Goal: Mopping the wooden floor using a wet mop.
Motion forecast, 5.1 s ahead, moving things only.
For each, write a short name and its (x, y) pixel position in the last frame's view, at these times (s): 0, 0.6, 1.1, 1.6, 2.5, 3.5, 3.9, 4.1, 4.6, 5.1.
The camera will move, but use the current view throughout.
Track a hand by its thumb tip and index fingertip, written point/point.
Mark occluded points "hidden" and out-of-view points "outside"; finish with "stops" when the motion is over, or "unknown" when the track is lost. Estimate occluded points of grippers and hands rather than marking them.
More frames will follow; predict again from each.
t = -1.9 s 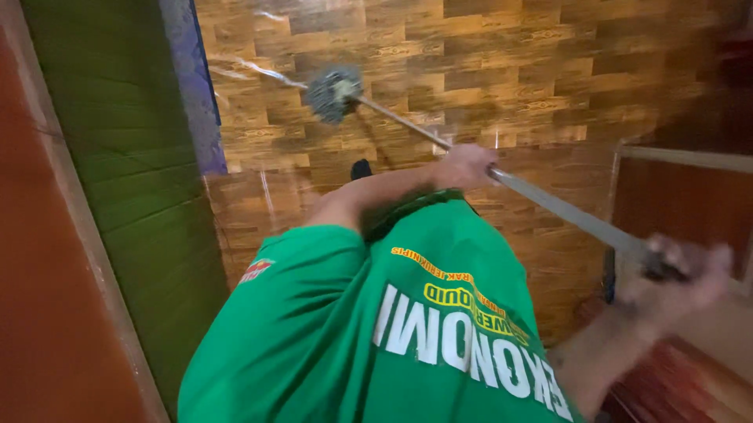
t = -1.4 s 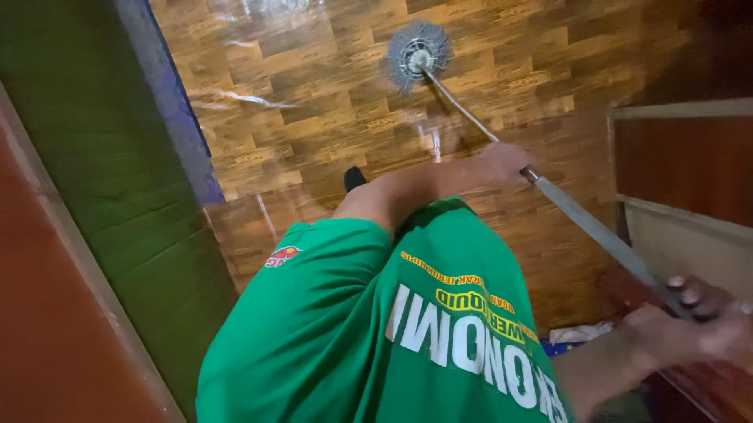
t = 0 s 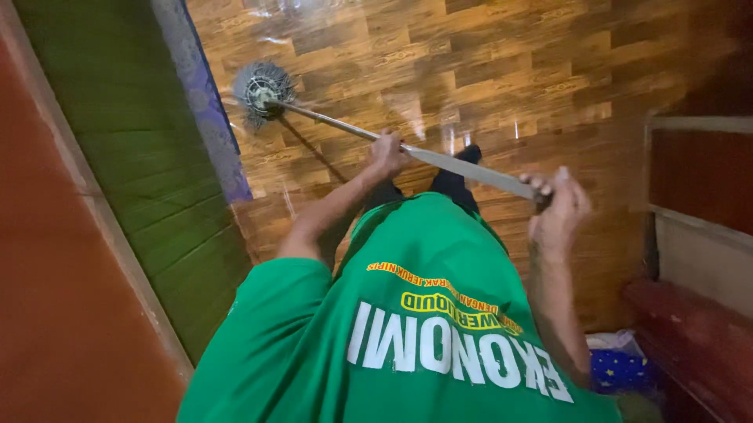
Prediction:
grey round-head mop with metal handle: (407, 149) (565, 136) (566, 130) (522, 44) outside outside outside outside outside outside
left hand: (404, 149)/(401, 142) (544, 145)/(546, 136) (549, 138)/(543, 133) (503, 56)/(502, 44) outside outside outside outside outside outside
right hand: (560, 171)/(545, 191) outside (715, 222)/(706, 240) (623, 120)/(623, 130) (618, 30)/(628, 34) outside/(591, 2) outside outside outside outside

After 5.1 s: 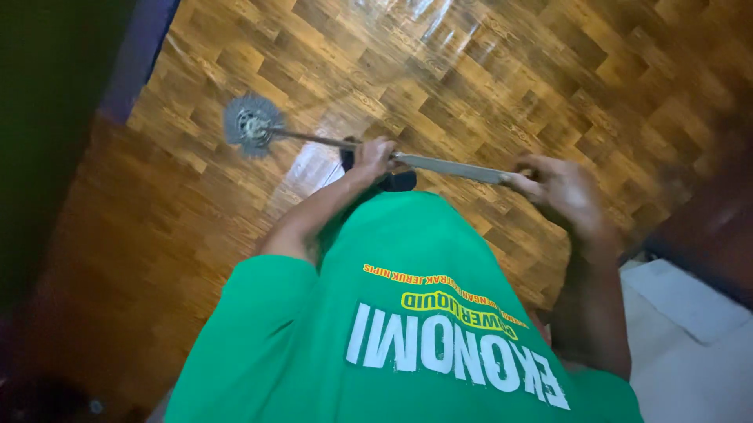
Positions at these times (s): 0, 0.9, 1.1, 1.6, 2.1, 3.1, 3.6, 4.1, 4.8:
grey round-head mop with metal handle: (398, 156) (505, 19) (469, 28) (386, 73) outside outside outside outside outside
left hand: (401, 164)/(391, 155) (508, 49)/(500, 31) (472, 50)/(459, 42) (381, 100)/(378, 92) (510, 3)/outside outside (346, 11)/(339, 5) outside outside
right hand: (501, 184)/(511, 177) (701, 61)/(716, 51) (663, 5)/outside (496, 2)/outside outside outside outside outside outside

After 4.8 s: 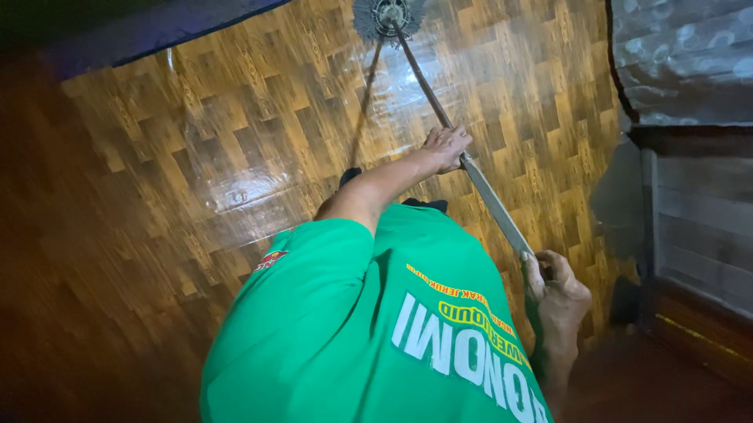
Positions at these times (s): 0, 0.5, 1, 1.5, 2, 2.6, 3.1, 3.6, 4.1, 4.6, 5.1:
grey round-head mop with metal handle: (466, 160) (418, 159) (327, 167) (357, 182) (439, 155) (404, 162) (326, 191) (331, 198) (414, 172) (427, 154) (370, 175)
left hand: (458, 160)/(462, 149) (414, 158)/(418, 148) (328, 166)/(324, 160) (359, 179)/(354, 179) (434, 157)/(434, 148) (406, 164)/(400, 154) (327, 190)/(327, 188) (333, 198)/(331, 199) (414, 169)/(411, 167) (418, 153)/(426, 145) (375, 176)/(373, 169)
right hand: (529, 255)/(540, 256) (506, 235)/(517, 231) (421, 184)/(427, 178) (453, 199)/(465, 190) (518, 238)/(528, 239) (508, 215)/(519, 210) (424, 179)/(430, 171) (427, 183)/(432, 172) (521, 231)/(533, 227) (535, 256)/(545, 253) (506, 225)/(516, 212)

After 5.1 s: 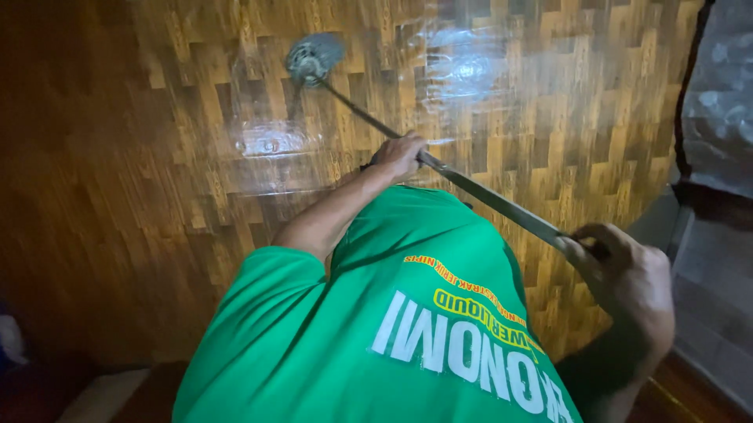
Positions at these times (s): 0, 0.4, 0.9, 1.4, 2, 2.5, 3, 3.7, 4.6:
grey round-head mop with metal handle: (424, 156) (348, 156) (391, 155) (543, 175) (517, 175) (377, 156) (396, 162) (588, 218) (499, 183)
left hand: (422, 159)/(422, 152) (342, 157)/(340, 149) (383, 156)/(381, 148) (523, 160)/(525, 158) (495, 170)/(497, 166) (374, 155)/(369, 151) (387, 166)/(382, 155) (559, 207)/(562, 203) (472, 181)/(466, 174)
right hand: (563, 244)/(576, 234) (457, 170)/(471, 162) (532, 182)/(538, 176) (707, 303)/(702, 303) (733, 271)/(725, 267) (502, 169)/(508, 166) (521, 183)/(528, 173) outside (654, 220)/(659, 215)

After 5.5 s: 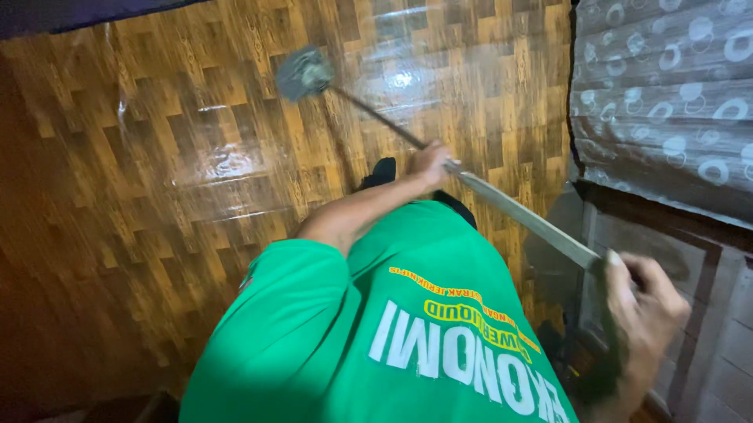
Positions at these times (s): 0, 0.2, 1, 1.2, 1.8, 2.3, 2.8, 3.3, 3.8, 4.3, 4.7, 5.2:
grey round-head mop with metal handle: (453, 168) (503, 153) (443, 147) (377, 152) (369, 153) (522, 125) (609, 131) (526, 126) (375, 134) (393, 153) (514, 156) (633, 167)
left hand: (449, 160)/(449, 159) (495, 148)/(499, 143) (430, 150)/(434, 144) (371, 153)/(367, 147) (355, 153)/(354, 146) (497, 120)/(503, 111) (572, 130)/(585, 122) (503, 125)/(511, 119) (366, 133)/(366, 126) (377, 153)/(376, 146) (487, 152)/(490, 149) (593, 165)/(607, 157)
right hand: (619, 258)/(619, 261) (646, 292)/(642, 293) (609, 200)/(610, 202) (510, 163)/(519, 165) (485, 154)/(490, 148) (675, 219)/(676, 223) (721, 249)/(720, 254) (677, 225)/(673, 228) (492, 165)/(498, 163) (515, 167)/(517, 162) (667, 235)/(666, 235) (731, 294)/(730, 299)

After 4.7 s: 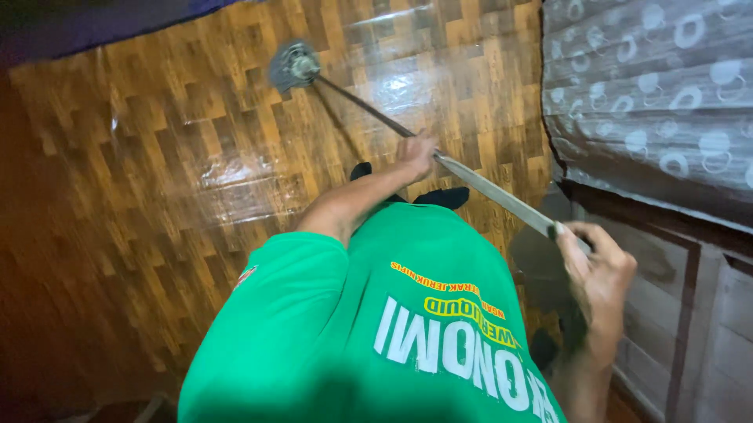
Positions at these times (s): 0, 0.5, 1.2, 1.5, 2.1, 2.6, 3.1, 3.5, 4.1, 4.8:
grey round-head mop with metal handle: (439, 156) (558, 162) (425, 147) (335, 140) (318, 165) (507, 179) (597, 198) (511, 186) (308, 203) (448, 193)
left hand: (430, 153)/(433, 151) (535, 162)/(548, 154) (422, 149)/(424, 141) (342, 139)/(341, 126) (335, 161)/(324, 157) (490, 173)/(493, 165) (570, 192)/(588, 181) (499, 183)/(505, 173) (319, 197)/(315, 189) (448, 185)/(447, 177)
right hand: (559, 229)/(563, 229) (633, 289)/(635, 294) (544, 222)/(548, 225) (426, 176)/(438, 179) (399, 186)/(405, 175) (636, 275)/(642, 268) (710, 329)/(712, 330) (657, 284)/(651, 285) (387, 229)/(394, 217) (583, 263)/(591, 259)

